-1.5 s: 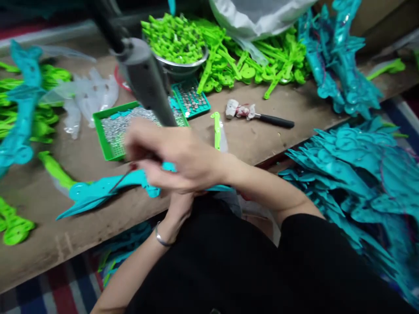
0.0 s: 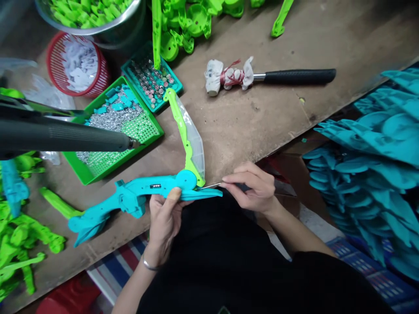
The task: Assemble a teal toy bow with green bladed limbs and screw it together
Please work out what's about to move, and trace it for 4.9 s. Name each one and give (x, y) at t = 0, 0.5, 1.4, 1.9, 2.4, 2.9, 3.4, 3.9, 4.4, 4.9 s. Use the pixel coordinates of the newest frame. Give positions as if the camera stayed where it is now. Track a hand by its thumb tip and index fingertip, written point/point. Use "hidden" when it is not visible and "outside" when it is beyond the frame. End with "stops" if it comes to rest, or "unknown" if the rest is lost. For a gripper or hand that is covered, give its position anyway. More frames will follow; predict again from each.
teal toy bow with green bladed limbs: (130, 196) (124, 197) (123, 192) (129, 196) (137, 183) (116, 208) (108, 218) (75, 238) (69, 243) (64, 248)
small red-handled screwdriver: (226, 184) (249, 125) (229, 103) stops
left hand: (178, 186)/(179, 186) (176, 177)/(178, 180) (171, 170)/(176, 166) unknown
right hand: (221, 183)/(221, 183) (245, 126)/(245, 121) (192, 179)/(204, 181) (76, 213)/(98, 202) (84, 211)/(117, 188) (102, 211)/(131, 194) (102, 227)/(133, 210) (74, 241)/(124, 217) (78, 245)/(119, 228) (87, 239)/(124, 223)

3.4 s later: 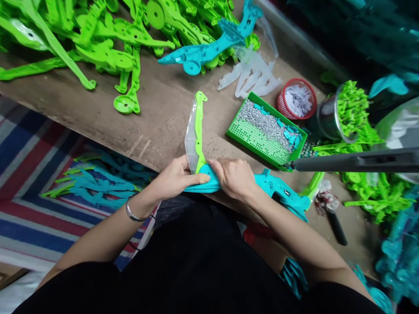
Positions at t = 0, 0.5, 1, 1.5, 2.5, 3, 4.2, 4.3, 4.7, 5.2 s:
teal toy bow with green bladed limbs: (263, 184) (264, 179) (259, 177) (256, 176) (255, 180) (256, 181) (264, 174) (266, 174) (272, 174) (266, 174)
grey electric screwdriver: (360, 161) (360, 161) (360, 161) (360, 161) (360, 161) (360, 161) (360, 161) (360, 161) (364, 159) (352, 129)
left hand: (213, 178)/(209, 168) (197, 195)/(208, 178) (199, 190)/(203, 159) (194, 184)/(198, 135) (201, 182)/(225, 149) (205, 184)/(224, 153) (205, 164)/(202, 163) (205, 163)/(202, 162) (207, 162)/(200, 161) (201, 162)/(198, 161)
right hand: (208, 161)/(216, 172) (221, 160)/(225, 176) (217, 164)/(225, 181) (213, 163)/(221, 179) (207, 166)/(214, 178) (209, 164)/(215, 178) (218, 143)/(222, 154) (223, 148)/(223, 152) (311, 158)/(356, 161) (305, 114)/(308, 110)

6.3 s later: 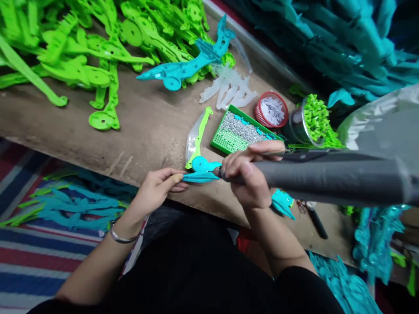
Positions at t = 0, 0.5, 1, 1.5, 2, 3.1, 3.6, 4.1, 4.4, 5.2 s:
teal toy bow with green bladed limbs: (245, 181) (235, 180) (246, 182) (227, 181) (229, 182) (226, 178) (226, 178) (222, 187) (231, 185) (244, 186)
grey electric screwdriver: hidden hidden (254, 167) (316, 159) (301, 153) (345, 252) (329, 233) (366, 233) (362, 216) (372, 209)
left hand: (188, 175)/(187, 175) (186, 175)/(187, 178) (185, 177)/(185, 175) (170, 171)/(162, 171) (185, 178)/(187, 166) (272, 214)/(288, 202) (270, 210)/(287, 203) (269, 226)/(281, 212) (274, 223)/(288, 211) (282, 172)/(279, 172)

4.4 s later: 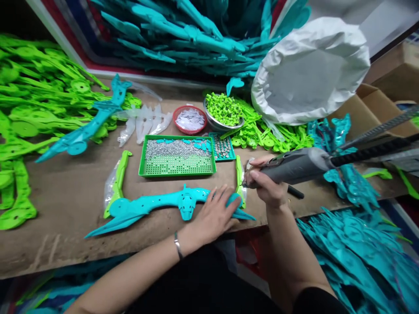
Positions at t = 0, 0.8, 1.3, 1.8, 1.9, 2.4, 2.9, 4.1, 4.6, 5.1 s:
grey electric screwdriver: (291, 167) (285, 159) (286, 161) (280, 160) (280, 160) (251, 144) (230, 140) (253, 181) (236, 166) (225, 146)
small teal cover piece: hidden (206, 174) (213, 196) (213, 197) (213, 197) (212, 196) (212, 196) hidden (212, 196) (212, 196)
left hand: (234, 216)/(239, 198) (203, 170)/(206, 170) (210, 197)/(215, 198) (210, 197)/(215, 198) (210, 198)/(215, 198) (210, 206)/(214, 196) (209, 206)/(214, 196) (209, 217)/(217, 203) (209, 214)/(216, 200) (209, 212)/(216, 199)
right hand: (252, 171)/(253, 164) (243, 165)/(243, 158) (243, 169)/(243, 160) (239, 167)/(237, 160) (237, 168)/(236, 159) (218, 150)/(219, 143) (205, 145)/(209, 147) (212, 188)/(214, 186) (203, 182)/(201, 171) (200, 148)/(203, 147)

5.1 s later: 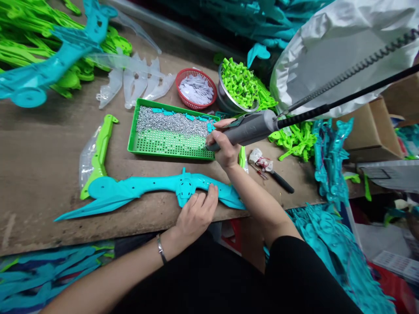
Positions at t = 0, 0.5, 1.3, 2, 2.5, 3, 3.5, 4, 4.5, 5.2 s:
grey electric screwdriver: (245, 132) (276, 156) (242, 129) (260, 173) (273, 144) (250, 128) (264, 127) (326, 199) (288, 191) (262, 127)
right hand: (215, 130)/(216, 128) (227, 158)/(229, 147) (211, 128)/(213, 126) (217, 177)/(215, 167) (225, 152)/(225, 142) (218, 128)/(221, 127) (228, 127)/(225, 126) (271, 186)/(270, 177) (244, 188)/(246, 187) (231, 126)/(231, 122)

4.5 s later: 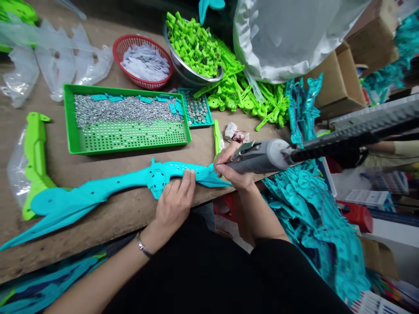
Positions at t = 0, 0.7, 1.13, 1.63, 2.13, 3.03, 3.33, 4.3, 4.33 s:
teal toy bow with green bladed limbs: (157, 178) (157, 178) (157, 178) (157, 178) (157, 178) (151, 171) stops
grey electric screwdriver: (257, 158) (217, 92) (211, 91) (256, 142) (226, 125) (175, 96) (174, 90) hidden hidden
left hand: (187, 187)/(195, 171) (183, 184)/(193, 168) (188, 187)/(204, 170) (190, 188)/(205, 171) (189, 188)/(205, 171) (162, 189)/(136, 164) stops
right hand: (214, 166)/(218, 164) (180, 98)/(184, 94) (178, 98)/(182, 96) (209, 152)/(211, 140) unknown

